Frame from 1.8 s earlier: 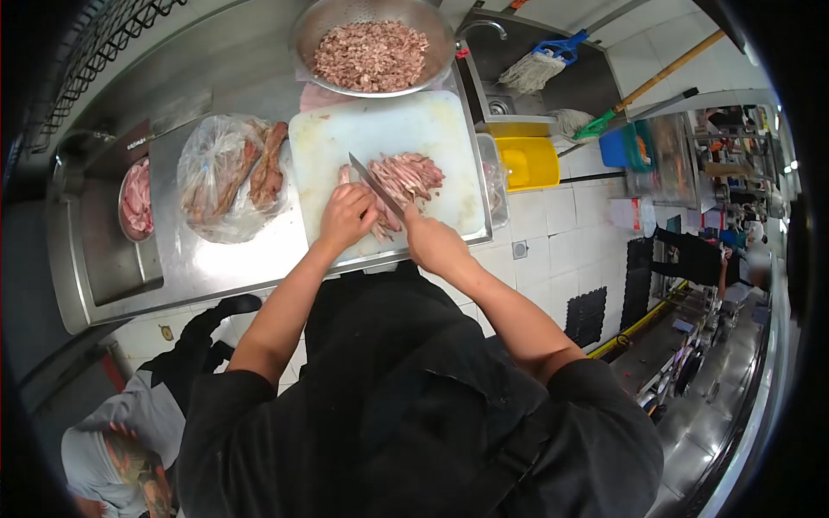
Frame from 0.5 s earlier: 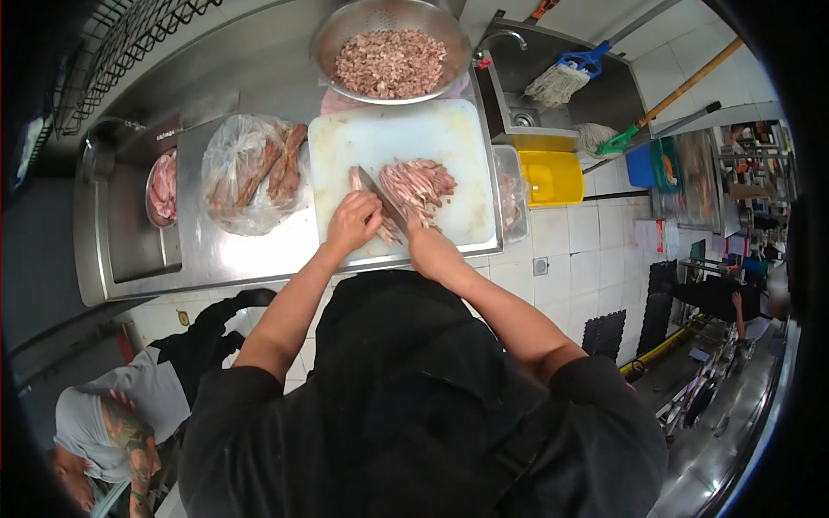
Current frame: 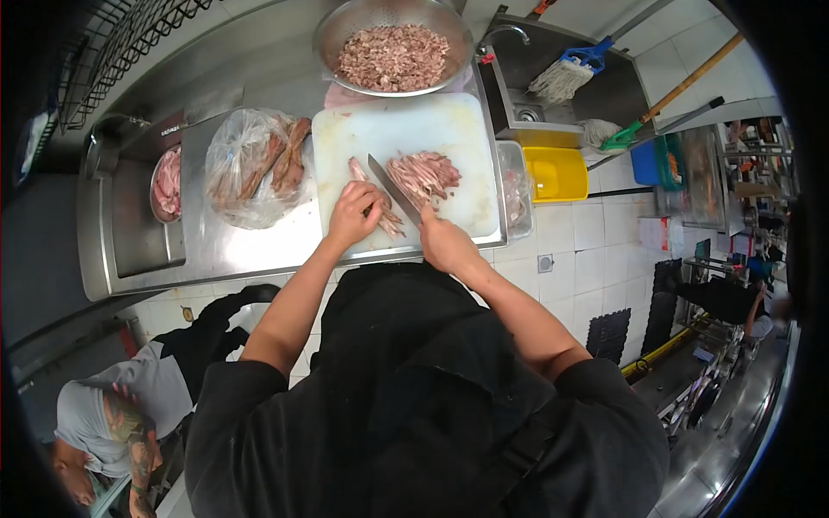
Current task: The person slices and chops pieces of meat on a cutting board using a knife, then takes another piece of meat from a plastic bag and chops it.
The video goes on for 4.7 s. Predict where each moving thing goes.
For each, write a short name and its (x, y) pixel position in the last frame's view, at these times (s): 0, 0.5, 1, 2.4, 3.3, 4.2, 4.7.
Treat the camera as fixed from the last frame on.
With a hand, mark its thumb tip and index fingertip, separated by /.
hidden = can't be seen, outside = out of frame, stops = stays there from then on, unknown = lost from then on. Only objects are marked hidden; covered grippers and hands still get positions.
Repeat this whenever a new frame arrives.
kitchen knife: (402, 199) (400, 201) (414, 204) (401, 201) (391, 188) (380, 179) (379, 175)
left hand: (377, 198)/(379, 193) (380, 201)/(381, 197) (364, 175)/(367, 166) (391, 227)/(375, 189) (379, 198)/(384, 187) (374, 200)/(378, 193) (372, 197)/(374, 189)
right hand: (424, 228)/(428, 216) (422, 222)/(427, 215) (436, 228)/(442, 219) (422, 223)/(426, 213) (417, 217)/(418, 208) (397, 214)/(404, 202) (391, 202)/(402, 190)

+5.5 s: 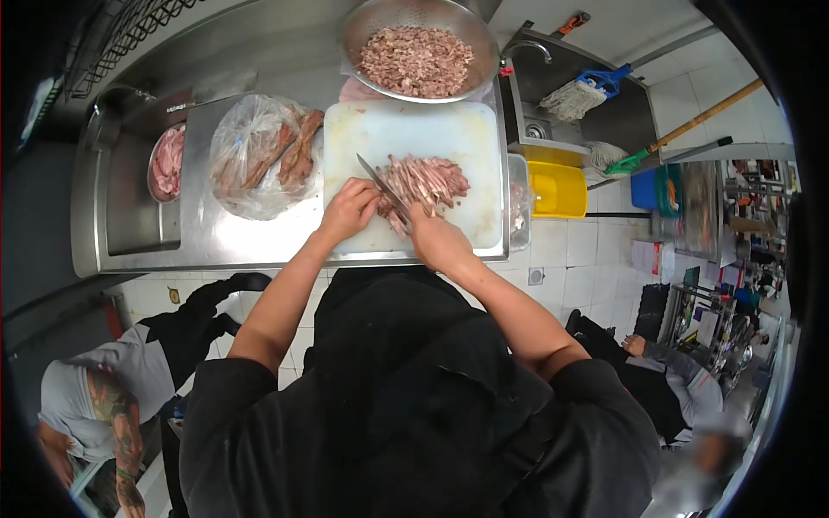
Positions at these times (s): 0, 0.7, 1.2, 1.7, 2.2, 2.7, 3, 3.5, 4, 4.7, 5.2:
kitchen knife: (391, 196) (384, 181) (379, 175) (403, 202) (399, 198) (405, 187) (393, 210) (376, 191) (441, 190) (455, 202) (431, 193)
pile of meat strips: (427, 183) (427, 183) (427, 183) (427, 183) (427, 183) (427, 183) (427, 183) (427, 183) (427, 183) (441, 201) (431, 216)
left hand: (372, 195)/(375, 189) (369, 197)/(379, 191) (371, 196)/(379, 190) (390, 218)/(394, 210) (387, 215)/(394, 208) (372, 206)/(376, 199) (375, 210)/(379, 204) (372, 207)/(378, 202) (360, 201)/(365, 192) (398, 223)/(382, 191) (422, 231)/(408, 178)
right hand: (418, 226)/(419, 216) (403, 209)/(407, 196) (393, 197)/(399, 187) (433, 233)/(433, 216) (427, 222)/(427, 214) (426, 216)/(432, 207) (425, 239)/(422, 223) (403, 213)/(403, 204) (452, 222)/(461, 216) (478, 235)/(482, 230) (466, 200)/(461, 193)

